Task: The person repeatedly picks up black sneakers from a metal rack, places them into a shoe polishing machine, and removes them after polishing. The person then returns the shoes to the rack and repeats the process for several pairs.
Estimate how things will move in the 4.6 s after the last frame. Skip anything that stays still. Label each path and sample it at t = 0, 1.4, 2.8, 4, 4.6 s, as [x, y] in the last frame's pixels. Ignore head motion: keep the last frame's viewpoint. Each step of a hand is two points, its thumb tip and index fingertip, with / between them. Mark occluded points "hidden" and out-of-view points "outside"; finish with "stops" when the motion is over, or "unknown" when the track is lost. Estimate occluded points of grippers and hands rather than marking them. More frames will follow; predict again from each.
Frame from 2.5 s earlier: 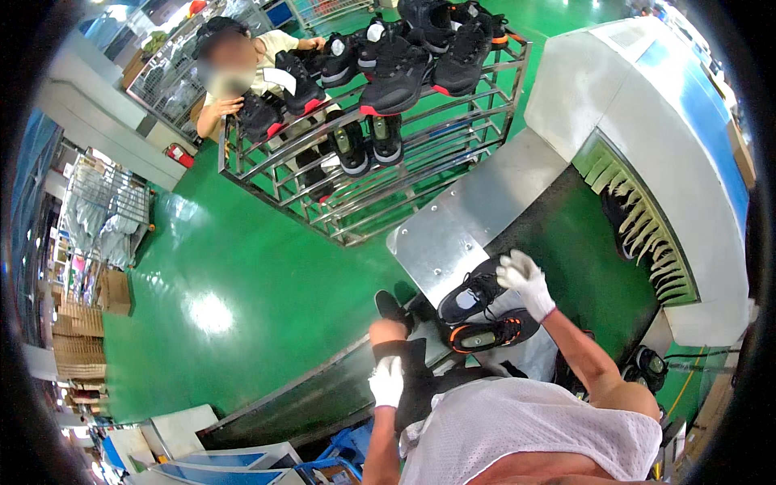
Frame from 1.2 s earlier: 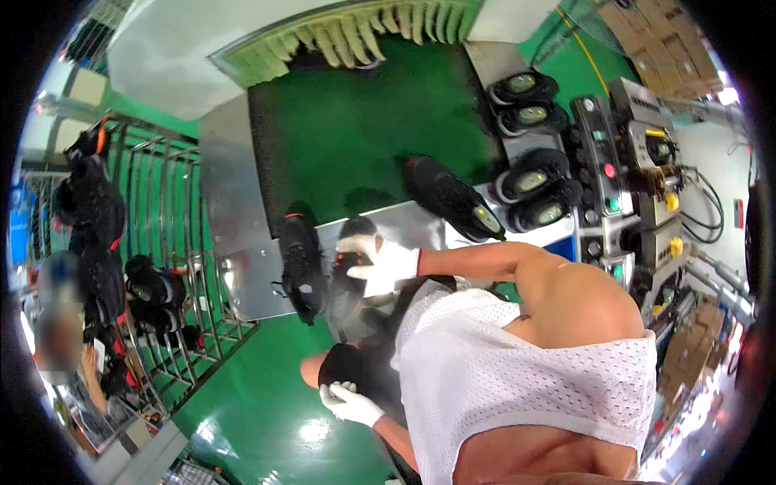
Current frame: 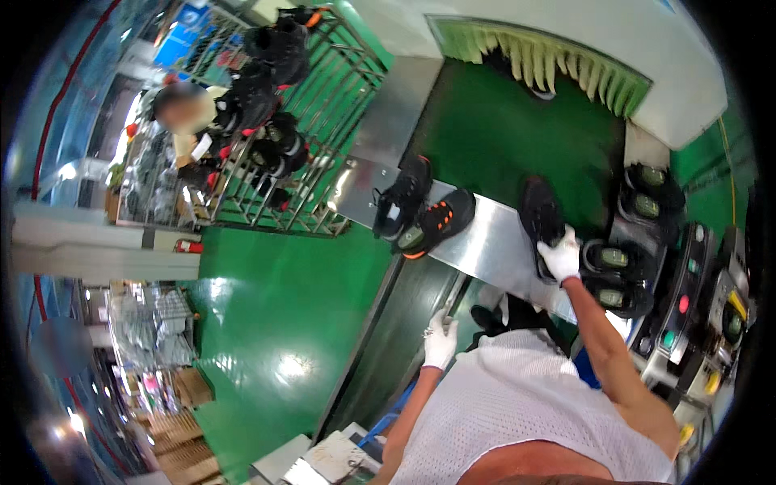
black sneaker with red sole: [542, 222] [558, 227] [638, 278] [660, 418] [731, 316]
black sneaker with red sole: [732, 321] [732, 321] [732, 321] [730, 312] [640, 221]
left hand: [455, 321]/[444, 308] [448, 237]/[437, 209] [528, 222]/[535, 199] unknown
right hand: [544, 245]/[569, 226] [565, 239]/[572, 237] [620, 316]/[619, 307] [638, 437]/[638, 436] [738, 328]/[732, 330]

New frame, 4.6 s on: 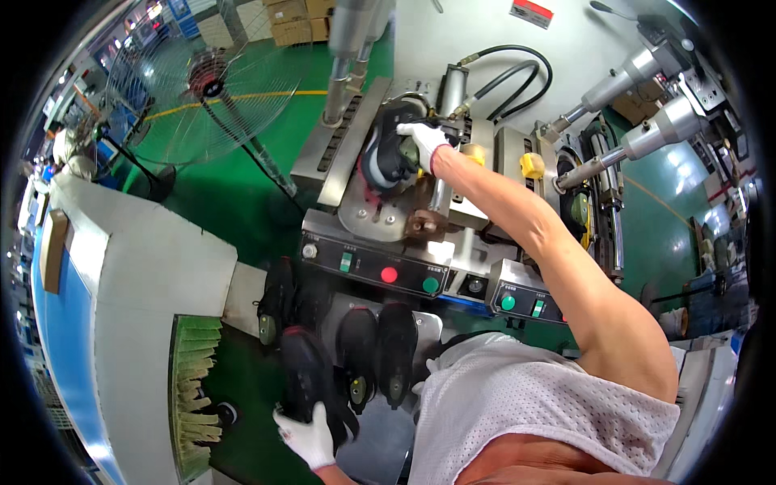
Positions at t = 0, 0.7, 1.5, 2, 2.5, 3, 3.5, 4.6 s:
black sneaker with red sole: [313, 382] [352, 448] [352, 450] [342, 442] [340, 436] [348, 443] stops
black sneaker with red sole: [218, 416] [218, 416] [218, 416] [218, 416] [218, 416] [218, 416] [222, 419] [465, 420]
left hand: [318, 409]/[274, 408] [368, 456]/[343, 472] [366, 459]/[338, 472] [365, 448]/[339, 462] [367, 437]/[344, 446] [274, 443]/[262, 444] [216, 418]/[212, 419] [478, 395]/[498, 375]
right hand: [403, 128]/[405, 133] [385, 133]/[402, 127] [386, 127]/[395, 125] [389, 129]/[401, 121] [430, 275]/[413, 248] [467, 337]/[460, 307] [503, 386]/[514, 360] [452, 411]/[461, 396]

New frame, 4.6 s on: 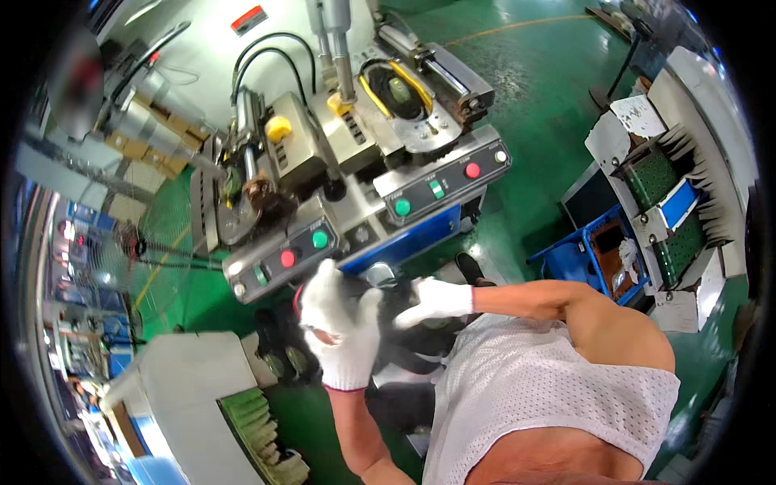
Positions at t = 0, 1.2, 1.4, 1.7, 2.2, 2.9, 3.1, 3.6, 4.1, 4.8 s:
black sneaker with red sole: [386, 325] [527, 166] [532, 169] [532, 181] [510, 106] [415, 88] [421, 91] [416, 99] hidden hidden
black sneaker with red sole: [395, 91] [391, 107] [392, 109] [396, 107] [392, 98] [417, 380] [415, 386] [414, 385] [412, 372] [402, 368]
left hand: [358, 294]/[329, 265] [384, 89]/[376, 85] [381, 83]/[379, 85] [383, 86]/[377, 89] [371, 114]/[381, 110] [405, 392]/[407, 388] [412, 395]/[411, 390] [400, 386]/[402, 386] [421, 372]/[416, 374] [418, 398]/[409, 422]
right hand: [405, 327]/[421, 309] [557, 194]/[552, 178] [559, 196]/[554, 183] [560, 209]/[562, 192] [530, 120]/[528, 120] [370, 103]/[387, 93] [381, 81]/[397, 70] [408, 209]/[386, 178] [396, 357]/[406, 361] [382, 383]/[381, 375]

